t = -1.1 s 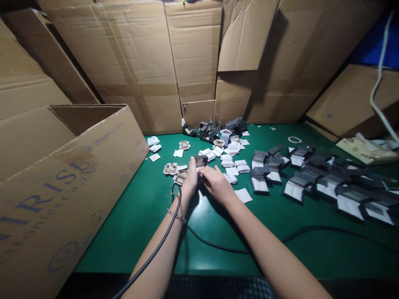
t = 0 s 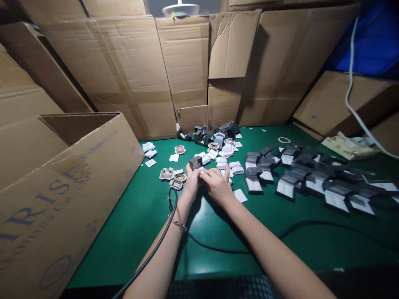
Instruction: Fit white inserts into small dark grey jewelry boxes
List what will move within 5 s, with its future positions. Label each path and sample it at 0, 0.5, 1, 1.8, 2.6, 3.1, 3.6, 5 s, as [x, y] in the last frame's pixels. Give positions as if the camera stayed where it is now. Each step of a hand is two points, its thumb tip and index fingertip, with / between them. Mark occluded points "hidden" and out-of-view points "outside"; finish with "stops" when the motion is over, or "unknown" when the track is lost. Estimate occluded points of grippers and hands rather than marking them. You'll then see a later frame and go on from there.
dark grey jewelry box: [190, 167] [187, 169] [188, 171] [196, 169] [192, 169] [196, 165] [198, 167] [208, 170]
white pad insert: [199, 170] [192, 172] [191, 175] [199, 174] [196, 176] [199, 167] [198, 168] [209, 175]
white lid insert: [238, 145] [238, 145] [238, 145] [238, 145] [235, 148] [226, 151] [209, 156] [207, 166]
right hand: [207, 180]/[197, 177] [228, 165]/[224, 165] [202, 185]/[200, 185] [239, 147]/[237, 148] [226, 128]/[230, 129] [226, 148]/[228, 152] [208, 158]/[214, 156] [207, 167]/[208, 169]

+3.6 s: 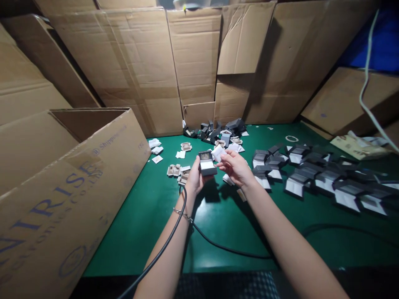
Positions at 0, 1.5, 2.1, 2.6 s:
dark grey jewelry box: [207, 164] [216, 167] [225, 173] [222, 171]
white pad insert: [207, 165] [218, 172] [225, 179] [220, 178]
white lid insert: [219, 153] [216, 163] [225, 169] hidden
left hand: [198, 154]/[211, 155] [210, 160]/[211, 160] [219, 164]/[223, 164] [217, 167]/[220, 170]
right hand: [219, 155]/[224, 153] [217, 164]/[217, 166] [221, 168]/[220, 166] [222, 167]/[220, 165]

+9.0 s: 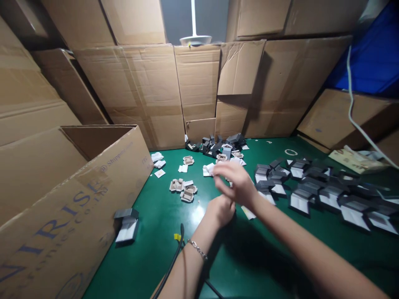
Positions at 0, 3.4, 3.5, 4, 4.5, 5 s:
dark grey jewelry box: hidden [210, 179] [208, 177] [217, 184] [222, 185] [216, 182]
white tray insert: hidden hidden [219, 175] [219, 180] [216, 180] [212, 181]
left hand: [233, 200]/[233, 202] [200, 174]/[216, 174] [198, 174]/[213, 173] [210, 178]/[219, 178] [217, 180]/[216, 176] [210, 177]/[212, 177]

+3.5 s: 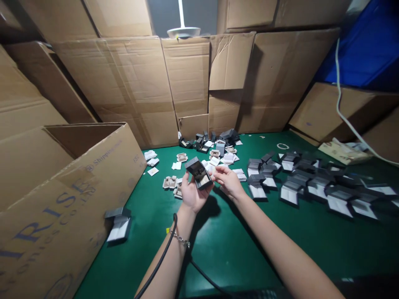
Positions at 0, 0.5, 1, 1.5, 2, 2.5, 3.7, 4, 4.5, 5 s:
dark grey jewelry box: [199, 174] [209, 180] [214, 181] [208, 178] [200, 173] [201, 178] [213, 183] stops
white tray insert: [211, 171] [211, 177] [208, 177] [205, 177] [201, 177] [203, 182] hidden hidden hidden hidden
left hand: [190, 171]/[205, 169] [202, 174]/[211, 174] [209, 176]/[208, 172] [202, 173]/[205, 173] [207, 179]/[202, 174] [211, 184]/[209, 178] [215, 191]/[216, 181] [213, 188]/[216, 184] [217, 192]/[218, 184] [217, 191]/[217, 184]
right hand: [213, 173]/[214, 169] [214, 182]/[209, 183] [213, 188]/[212, 190] [212, 194]/[208, 195] [208, 192]/[204, 183] [211, 183]/[211, 171] [213, 182]/[212, 180] [210, 185]/[209, 180] [213, 185]/[213, 182] [212, 185]/[212, 183]

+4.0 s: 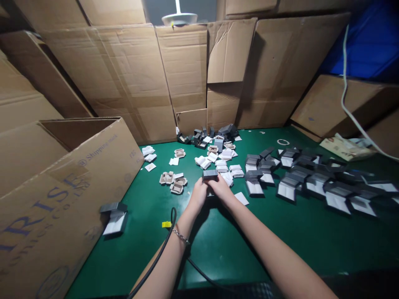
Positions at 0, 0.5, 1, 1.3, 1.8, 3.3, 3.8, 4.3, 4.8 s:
dark grey jewelry box: [210, 178] [211, 181] [210, 180] [208, 182] [191, 179] [195, 182] [203, 184] stops
white tray insert: hidden hidden hidden [211, 186] [193, 185] [197, 187] [205, 187] hidden hidden
white pad insert: [178, 176] [178, 176] [178, 176] [178, 176] [178, 176] [178, 176] [178, 176] [178, 176] [190, 179]
left hand: [210, 184]/[213, 179] [213, 188]/[214, 179] [213, 187]/[213, 180] [209, 177]/[208, 173] [194, 173]/[194, 173] [197, 178]/[194, 175] [207, 180]/[205, 177] unknown
right hand: [206, 180]/[206, 176] [209, 181]/[210, 178] [209, 181]/[208, 179] [209, 175]/[206, 166] [233, 161]/[233, 158] [214, 179]/[216, 179] [222, 168]/[216, 166] [187, 168]/[182, 165] [183, 163]/[180, 164]

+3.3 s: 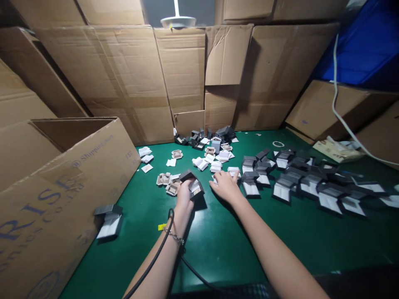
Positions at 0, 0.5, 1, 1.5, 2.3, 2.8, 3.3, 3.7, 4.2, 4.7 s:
dark grey jewelry box: [192, 184] [200, 185] [201, 186] [202, 187] [204, 183] [203, 183] [192, 175] [199, 179] [202, 180] [209, 184]
white pad insert: [175, 177] [175, 177] [175, 177] [186, 180] [205, 186] [204, 185] [193, 179] [199, 184] [201, 185] [209, 188]
white lid insert: hidden hidden hidden hidden [218, 168] [216, 169] [205, 162] [199, 174] [201, 175] [208, 179]
left hand: [194, 179]/[191, 176] [204, 182]/[202, 179] unknown
right hand: [211, 181]/[213, 180] [220, 170]/[213, 167] [185, 169]/[179, 166] [180, 165]/[178, 166] [221, 171]/[223, 162] [219, 171]/[219, 168] [207, 164]/[208, 166] [202, 176]/[203, 177] [202, 175]/[204, 178] [207, 176]/[207, 175]

